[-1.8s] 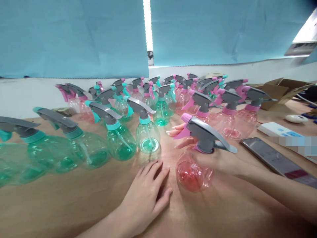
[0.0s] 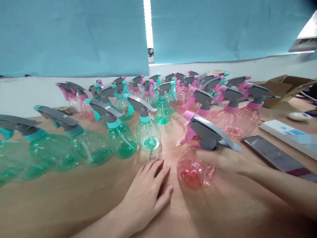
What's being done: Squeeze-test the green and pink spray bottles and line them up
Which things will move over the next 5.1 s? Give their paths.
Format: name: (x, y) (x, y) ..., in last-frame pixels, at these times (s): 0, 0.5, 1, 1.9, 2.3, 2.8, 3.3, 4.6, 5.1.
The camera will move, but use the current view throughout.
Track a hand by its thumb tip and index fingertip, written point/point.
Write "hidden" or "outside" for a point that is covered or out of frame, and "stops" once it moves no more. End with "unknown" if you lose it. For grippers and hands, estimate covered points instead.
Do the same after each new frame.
right hand: (195, 150)/(198, 145) (195, 151)/(187, 143) (191, 150)/(171, 128) (186, 146)/(182, 142) (187, 146)/(178, 136) (196, 150)/(197, 148) (200, 154)/(209, 153) (188, 151)/(173, 136) unknown

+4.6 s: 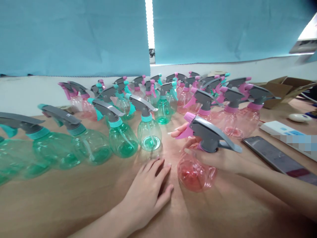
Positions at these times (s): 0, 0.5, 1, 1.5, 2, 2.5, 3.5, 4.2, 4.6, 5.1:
pink spray bottle: (199, 161) (199, 162) (200, 162) (201, 162) (200, 162) (199, 164) (194, 152) (176, 127) (174, 126) (173, 123)

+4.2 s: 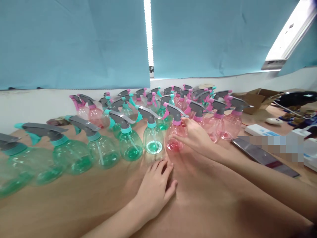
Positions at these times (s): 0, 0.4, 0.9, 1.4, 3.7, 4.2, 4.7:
pink spray bottle: (197, 119) (197, 119) (197, 119) (198, 125) hidden (193, 156) (192, 156)
left hand: (174, 181)/(174, 167) (173, 181)/(174, 165) (174, 177)/(175, 164) (185, 180)/(192, 166) (178, 196)/(178, 165) (176, 194)/(177, 165) (173, 184)/(174, 167)
right hand: (172, 134)/(178, 121) (172, 133)/(178, 119) (204, 131)/(207, 124) (193, 128)/(199, 117) unknown

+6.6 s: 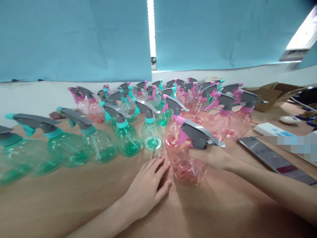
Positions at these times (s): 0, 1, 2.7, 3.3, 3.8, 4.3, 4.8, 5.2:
right hand: (188, 150)/(196, 150) (173, 151)/(174, 143) (186, 148)/(185, 147) (185, 149)/(184, 148) (183, 149)/(182, 148) (182, 150)/(186, 151) (183, 150)/(181, 149) (183, 149)/(183, 148)

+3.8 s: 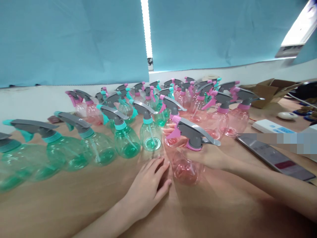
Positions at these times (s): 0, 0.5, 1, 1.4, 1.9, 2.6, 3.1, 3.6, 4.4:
right hand: (181, 149)/(181, 148) (180, 150)/(184, 150) (181, 150)/(179, 148) (181, 149)/(181, 148) (183, 148)/(191, 151) (182, 148)/(185, 150) (180, 148)/(180, 148) (181, 148)/(187, 149) (182, 148)/(185, 149)

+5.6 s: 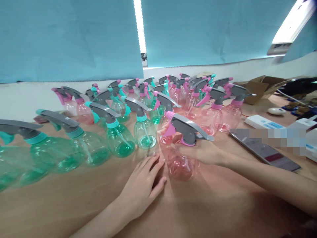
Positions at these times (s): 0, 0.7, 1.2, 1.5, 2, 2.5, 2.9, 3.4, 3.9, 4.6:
pink spray bottle: (184, 153) (182, 150) (209, 137) (203, 124) (195, 118) (194, 118) stops
pink spray bottle: (213, 115) (213, 115) (213, 115) (213, 115) (213, 115) (213, 115) (213, 115) (212, 113) (233, 129) (194, 155)
left hand: (164, 177)/(166, 161) (165, 173)/(168, 163) (185, 167)/(182, 154) (191, 165)/(190, 152) unknown
right hand: (175, 143)/(172, 141) (167, 154)/(167, 140) (207, 136)/(208, 130) (198, 121)/(203, 119) (190, 115)/(196, 115) (191, 117)/(196, 111) (227, 115)/(223, 110) (205, 110)/(210, 107) (230, 132)/(231, 124) (192, 160)/(186, 133)

